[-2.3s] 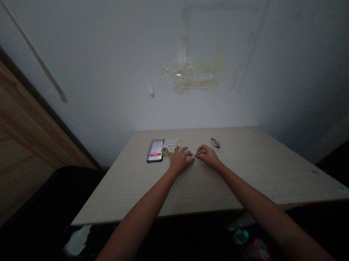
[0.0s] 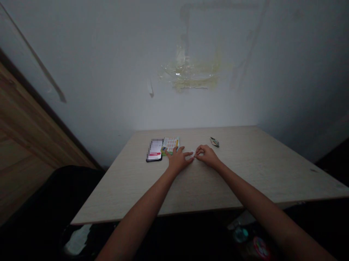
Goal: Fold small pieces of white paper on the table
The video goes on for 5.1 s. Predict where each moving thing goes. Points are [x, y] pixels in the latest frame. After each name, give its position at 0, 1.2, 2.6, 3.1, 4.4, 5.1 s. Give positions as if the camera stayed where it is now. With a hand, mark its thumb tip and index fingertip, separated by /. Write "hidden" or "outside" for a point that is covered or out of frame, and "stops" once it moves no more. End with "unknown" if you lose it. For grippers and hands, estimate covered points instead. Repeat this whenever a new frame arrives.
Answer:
right hand: [196, 156]/[196, 154] [196, 152]/[197, 151] [197, 149]/[198, 147] [196, 150]/[197, 148] [195, 153]/[196, 150] [195, 156]/[196, 153]

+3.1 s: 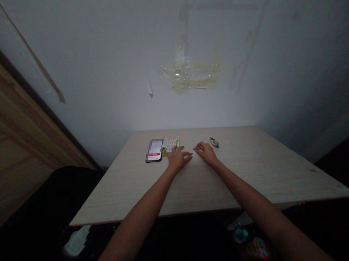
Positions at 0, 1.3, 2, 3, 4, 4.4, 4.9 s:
right hand: [196, 150]/[197, 148] [194, 154]/[195, 150] [195, 157]/[195, 154] [195, 157]/[196, 155] [196, 155]/[198, 153] [195, 154]/[197, 152] [195, 156]/[196, 155]

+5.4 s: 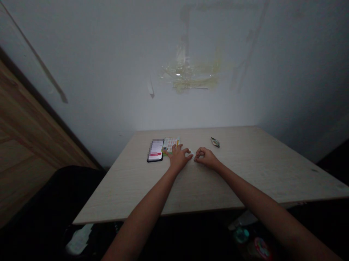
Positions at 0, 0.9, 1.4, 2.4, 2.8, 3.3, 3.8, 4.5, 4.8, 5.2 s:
right hand: [195, 160]/[197, 156] [195, 159]/[197, 155] [197, 157]/[199, 154] [196, 153]/[198, 151] [196, 151]/[197, 149] [197, 153]/[193, 146] [196, 154]/[192, 149] [196, 151]/[195, 149] [195, 151]/[193, 151] [194, 152]/[193, 152]

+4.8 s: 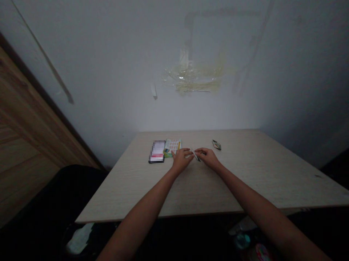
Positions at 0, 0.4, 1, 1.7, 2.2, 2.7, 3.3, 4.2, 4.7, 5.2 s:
right hand: [196, 154]/[194, 153] [195, 154]/[194, 154] [195, 155]/[195, 154] [195, 154]/[194, 154] [195, 154]/[195, 155] [195, 154]/[195, 157] [195, 155]/[196, 157] [196, 154]/[195, 155] [196, 154]/[196, 151] [214, 149]/[213, 142]

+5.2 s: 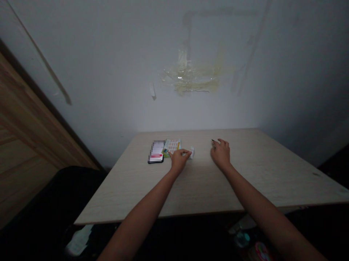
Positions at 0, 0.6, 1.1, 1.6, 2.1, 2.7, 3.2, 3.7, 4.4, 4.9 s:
folded paper piece with dark print: [215, 143] [209, 147] [203, 150] [202, 148] [195, 151] [196, 151] [197, 152] [196, 153] [195, 154] [194, 156]
right hand: [214, 148]/[213, 142] [210, 149]/[208, 146] [204, 148]/[204, 150] [204, 146]/[205, 149] [196, 150]/[199, 149] [197, 152]/[197, 145] [197, 152]/[197, 147] [196, 152]/[197, 148] [195, 153]/[197, 147] [197, 158]/[196, 151]

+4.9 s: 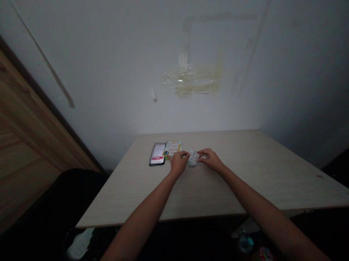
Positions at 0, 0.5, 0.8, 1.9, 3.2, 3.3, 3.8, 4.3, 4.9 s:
left hand: [189, 154]/[190, 155] [190, 156]/[193, 154] [190, 156]/[193, 154] [190, 157]/[193, 155] [192, 163]/[192, 155] [192, 163]/[192, 155] [192, 162]/[193, 156] stops

